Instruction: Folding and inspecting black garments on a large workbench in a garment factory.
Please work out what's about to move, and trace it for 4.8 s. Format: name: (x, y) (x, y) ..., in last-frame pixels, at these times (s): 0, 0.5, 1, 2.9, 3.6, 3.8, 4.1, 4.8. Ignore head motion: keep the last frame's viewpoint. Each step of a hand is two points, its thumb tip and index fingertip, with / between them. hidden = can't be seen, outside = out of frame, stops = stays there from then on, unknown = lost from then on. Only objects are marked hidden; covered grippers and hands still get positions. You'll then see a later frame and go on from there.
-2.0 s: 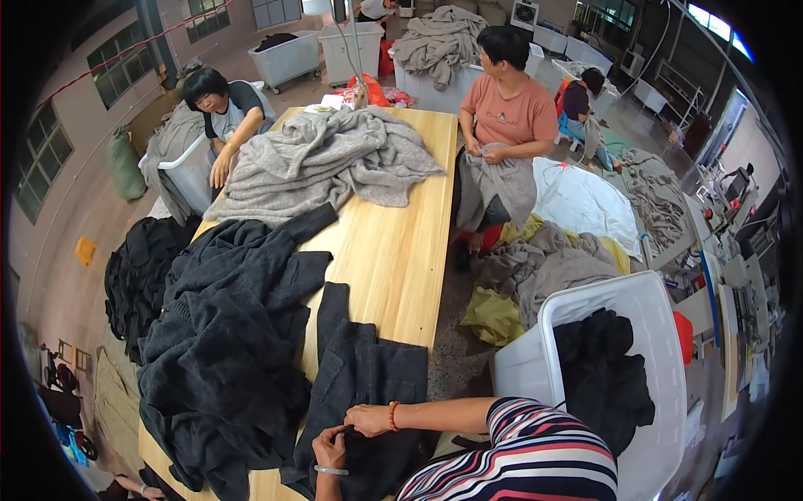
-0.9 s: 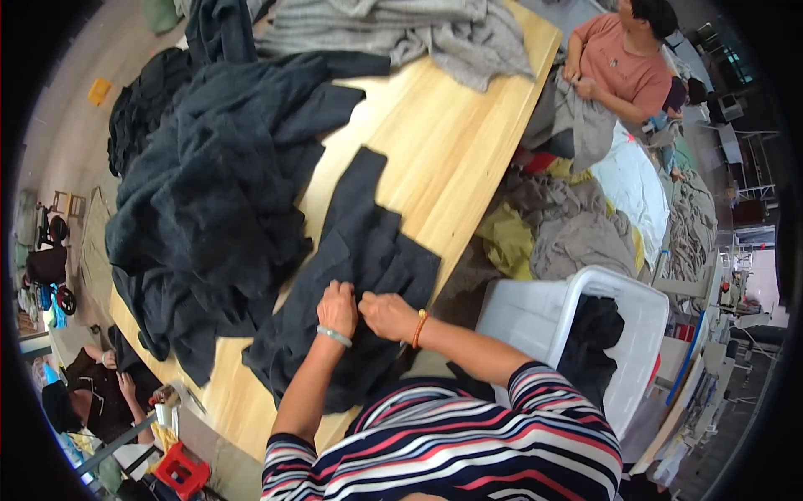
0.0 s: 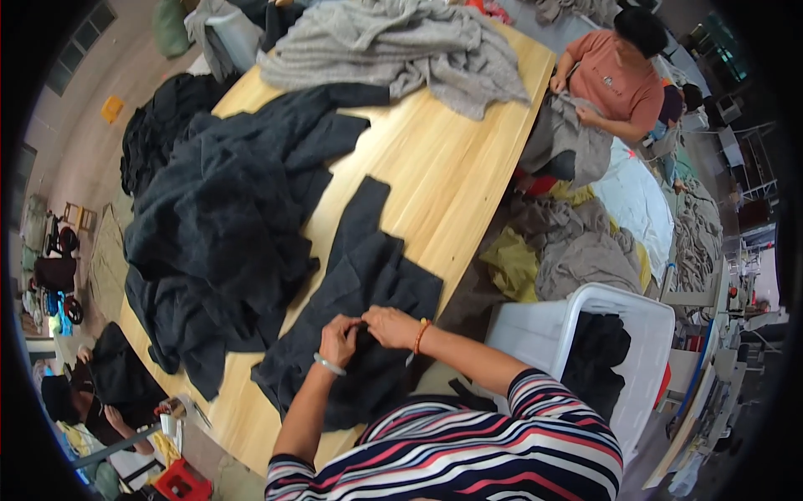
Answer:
black buttoned cardigan: (355, 311) (356, 314) (347, 306) (350, 309) (417, 279) (472, 229) (227, 53) hidden
black buttoned cardigan: (216, 225) (216, 225) (216, 225) (216, 225) (216, 225) (216, 225) (218, 216) (330, 246)
left hand: (354, 327)/(358, 322) (352, 327)/(353, 324) (385, 292)/(385, 283) (344, 342)/(306, 312) (277, 304)/(244, 286) (240, 229)/(208, 204) (238, 229)/(214, 207) (383, 370)/(375, 349)
right hand: (370, 329)/(368, 324) (371, 330)/(373, 325) (406, 306)/(406, 307) (396, 290)/(386, 255) (478, 264)/(476, 244) (490, 198)/(484, 180) (171, 4)/outside (385, 220)/(380, 213)

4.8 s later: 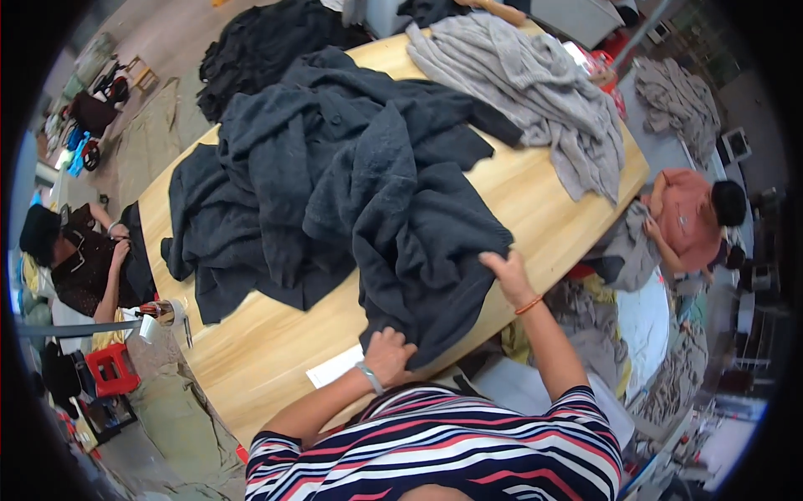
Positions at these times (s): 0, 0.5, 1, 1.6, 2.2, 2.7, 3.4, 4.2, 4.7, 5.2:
black buttoned cardigan: (414, 244) (430, 284) (368, 287) (391, 293) (408, 233) (387, 247) (370, 257) (400, 260) (379, 278) (387, 287)
left hand: (408, 374)/(410, 352) (273, 300)/(273, 300) (325, 367)/(324, 335) (337, 360)/(344, 340) (297, 125)/(294, 92) (383, 365)/(381, 347) (322, 317)/(313, 304) (322, 311)/(322, 284) (289, 314)/(286, 306) (368, 389)/(368, 367)
right hand: (485, 253)/(480, 243) (523, 318)/(512, 312) (453, 320)/(468, 278) (532, 331)/(532, 321) (549, 228)/(558, 210) (504, 281)/(494, 261) (300, 274)/(285, 257) (508, 207)/(494, 204) (495, 255)/(486, 252) (504, 246)/(499, 231)

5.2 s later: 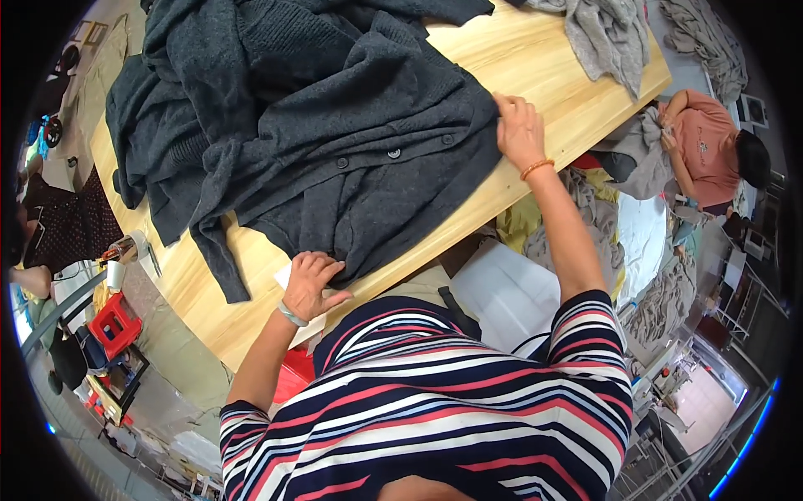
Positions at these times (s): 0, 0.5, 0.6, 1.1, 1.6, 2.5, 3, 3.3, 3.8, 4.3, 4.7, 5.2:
black buttoned cardigan: (358, 163) (359, 168) (361, 168) (358, 176) (362, 150) (365, 133) (369, 134) (364, 149) (337, 149) (347, 150) stops
left hand: (346, 290)/(343, 264) (334, 286)/(337, 269) (330, 285)/(330, 271) (302, 260)/(302, 257) (332, 181)/(328, 174) (347, 191)/(348, 186) (346, 191)/(350, 190) (342, 199)/(346, 196) (389, 172)/(391, 165) (415, 169)/(415, 169) (405, 172)/(405, 171) (400, 198)/(403, 185)
right hand: (505, 113)/(499, 94) (408, 242)/(408, 235) (410, 242)/(411, 234) (402, 231)/(407, 221) (370, 213)/(371, 208) (357, 201)/(363, 193) (371, 207)/(365, 199) (362, 211)/(363, 203) (417, 190)/(410, 186) (421, 182)/(420, 176) (412, 186)/(409, 168) (412, 196)/(410, 183)

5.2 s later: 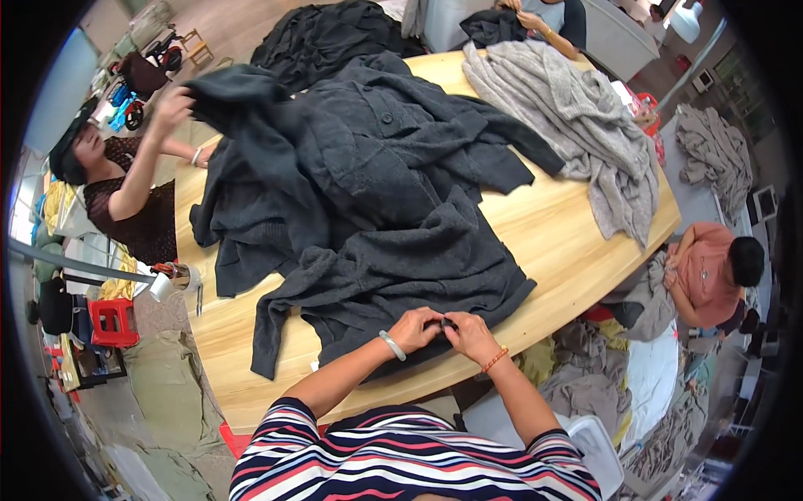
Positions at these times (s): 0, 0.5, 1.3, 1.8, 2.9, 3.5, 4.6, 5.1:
black buttoned cardigan: (408, 282) (422, 280) (414, 284) (401, 289) (415, 286) (418, 281) (424, 290) (403, 302)
left hand: (437, 327)/(441, 318) (430, 322)/(434, 320) (483, 332)/(479, 327) (491, 324)/(489, 323) (467, 327)/(472, 324) (506, 322)/(507, 320) (503, 346)/(508, 332) (500, 347)/(500, 346)
right hand: (447, 328)/(448, 317) (447, 330)/(442, 323) (491, 339)/(487, 335) (493, 333)/(493, 322) (490, 336)/(494, 332) (508, 338)/(505, 334) (509, 346)/(512, 336) (514, 357)/(507, 346)

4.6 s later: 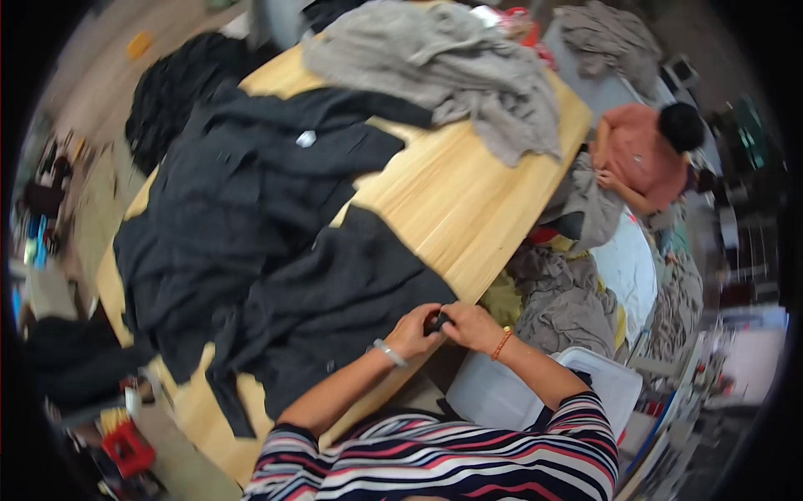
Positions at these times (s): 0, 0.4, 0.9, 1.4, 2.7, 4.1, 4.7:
black buttoned cardigan: (333, 307) (322, 326) (308, 334) (352, 330) hidden hidden hidden
black buttoned cardigan: (220, 207) (220, 207) (220, 207) (220, 207) (225, 207) (435, 257) (330, 282)
left hand: (436, 326)/(436, 309) (432, 329)/(433, 327) (403, 337)/(402, 334) (384, 377)/(380, 363) (288, 349)/(281, 341) (251, 335)/(247, 293) (332, 404)/(328, 385)
right hand: (442, 323)/(442, 312) (449, 334)/(437, 327) (421, 335)/(425, 333) (396, 363)/(363, 333) (263, 261)/(252, 260) (596, 59)/(593, 42) (404, 370)/(392, 354)

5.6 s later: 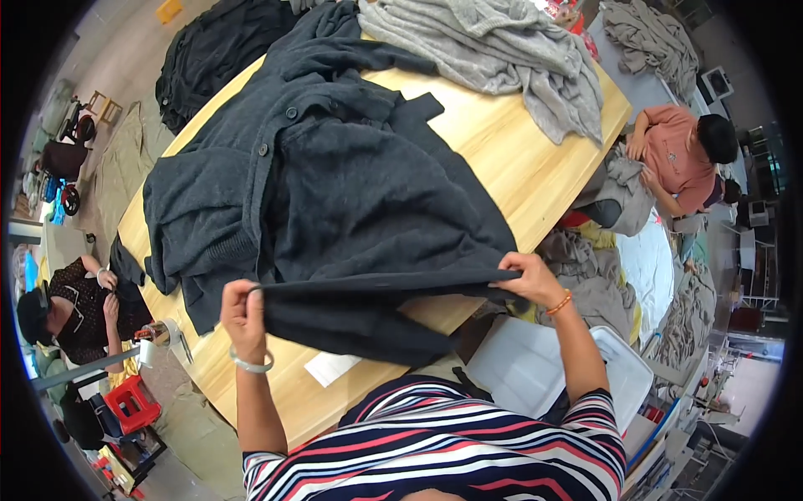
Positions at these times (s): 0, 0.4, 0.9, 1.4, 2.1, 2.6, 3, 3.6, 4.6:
black buttoned cardigan: (370, 219) (358, 202) (357, 150) (382, 191) (383, 294) (385, 286) (389, 282) (404, 274) (403, 274)
left hand: (255, 291)/(254, 289) (221, 259)/(222, 261) (283, 181)/(273, 167) (274, 289)/(267, 276) (293, 344)/(278, 335) (297, 345)/(287, 341) (293, 280)/(287, 281) (311, 292)/(297, 269) (332, 258)/(330, 258)
right hand: (496, 284)/(505, 277) (460, 171)/(463, 168) (355, 70)/(371, 70) (407, 134)/(407, 137) (494, 228)/(498, 231) (468, 256)/(479, 255) (510, 220)/(511, 218) (342, 265)/(339, 260) (342, 265)/(339, 257)

